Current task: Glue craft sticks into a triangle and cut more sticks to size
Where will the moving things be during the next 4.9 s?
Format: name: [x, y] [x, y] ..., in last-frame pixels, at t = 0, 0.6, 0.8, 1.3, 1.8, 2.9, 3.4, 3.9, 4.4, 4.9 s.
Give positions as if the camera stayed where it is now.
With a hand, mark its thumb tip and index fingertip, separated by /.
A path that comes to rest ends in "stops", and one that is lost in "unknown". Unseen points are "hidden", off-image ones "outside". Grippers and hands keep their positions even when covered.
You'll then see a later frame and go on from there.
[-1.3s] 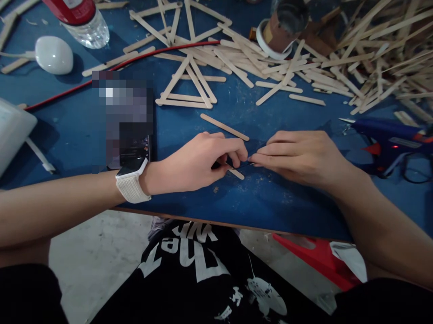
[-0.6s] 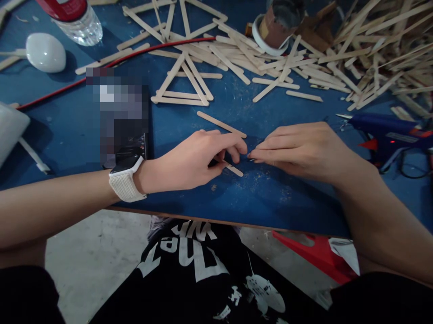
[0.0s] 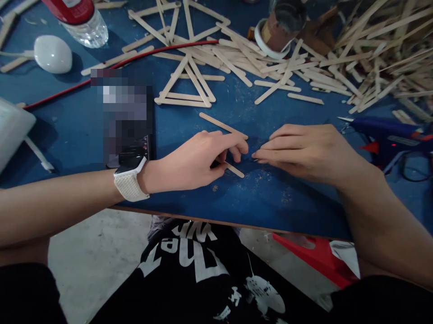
right hand: [261, 155]/[254, 159] [261, 155]/[251, 160] [262, 155]/[253, 160] [262, 155]/[252, 159] [261, 154]/[255, 160] [251, 159]/[247, 165] [252, 163]/[241, 156] [266, 149]/[253, 155] stops

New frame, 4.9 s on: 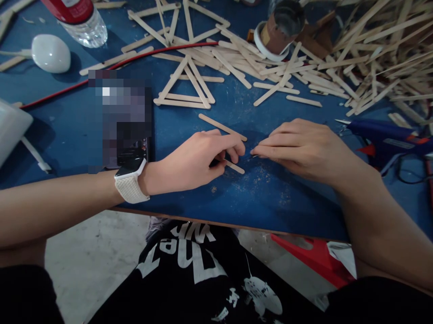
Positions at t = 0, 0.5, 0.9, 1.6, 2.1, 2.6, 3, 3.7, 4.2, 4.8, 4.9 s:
right hand: [263, 150]/[252, 154] [263, 151]/[249, 155] [261, 152]/[247, 158] [253, 155]/[250, 156] [248, 159]/[240, 161] [255, 156]/[249, 156] [256, 156]/[252, 156] [258, 156]/[248, 159] [253, 155]/[247, 159] [256, 156]/[246, 159] [256, 158]/[245, 159]

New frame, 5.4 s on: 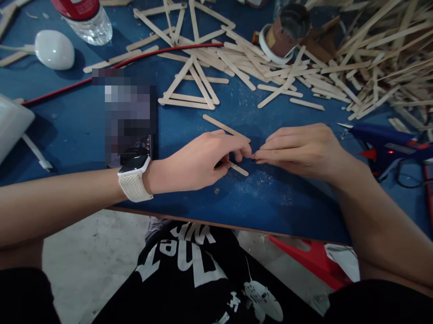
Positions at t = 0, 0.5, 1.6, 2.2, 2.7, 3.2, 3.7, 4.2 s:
yellow craft knife: [258, 161] [259, 161] [261, 161] [260, 161] [258, 163] [268, 155] [264, 158] [263, 158]

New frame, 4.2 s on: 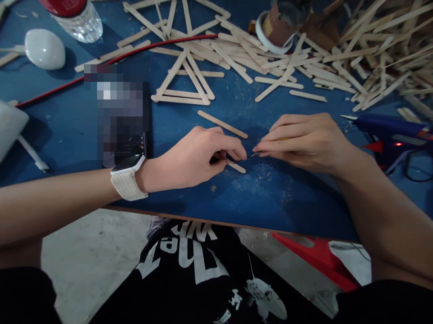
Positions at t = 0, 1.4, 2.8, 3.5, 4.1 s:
yellow craft knife: [260, 154] [254, 159] [252, 161] [247, 164] [252, 161]
right hand: [259, 152]/[254, 153] [252, 153]/[241, 157] [249, 153]/[241, 159] [244, 155]/[239, 160] [250, 155]/[240, 160]

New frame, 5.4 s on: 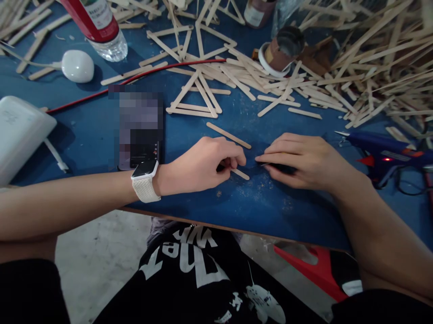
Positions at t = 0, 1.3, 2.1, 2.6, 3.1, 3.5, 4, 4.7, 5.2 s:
yellow craft knife: [267, 165] [267, 165] [263, 165] [260, 170] [260, 167] [260, 167] [260, 167] [257, 166] [280, 156]
right hand: [264, 164]/[253, 162] [263, 165]/[254, 162] [271, 160]/[259, 163] [265, 163]/[251, 165] [268, 160]/[252, 164] [267, 160]/[253, 164] [268, 159]/[252, 163] [262, 160]/[247, 164] [256, 159]/[247, 164]

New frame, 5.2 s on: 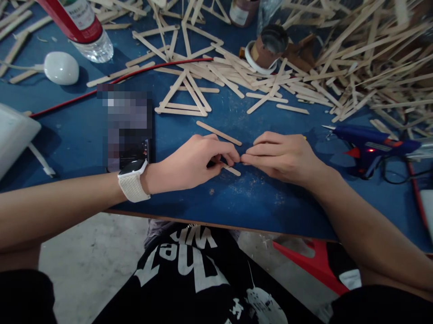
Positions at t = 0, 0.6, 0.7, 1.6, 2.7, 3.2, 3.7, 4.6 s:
yellow craft knife: [271, 152] [261, 157] [265, 155] [251, 163] [250, 162] [269, 153] [270, 151] [256, 159]
right hand: [247, 156]/[239, 161] [243, 160]/[240, 166] [241, 160]/[237, 167] [247, 163]/[241, 164] [247, 160]/[242, 164] [242, 160]/[238, 165] [258, 158]/[248, 157] [250, 158]/[244, 161]

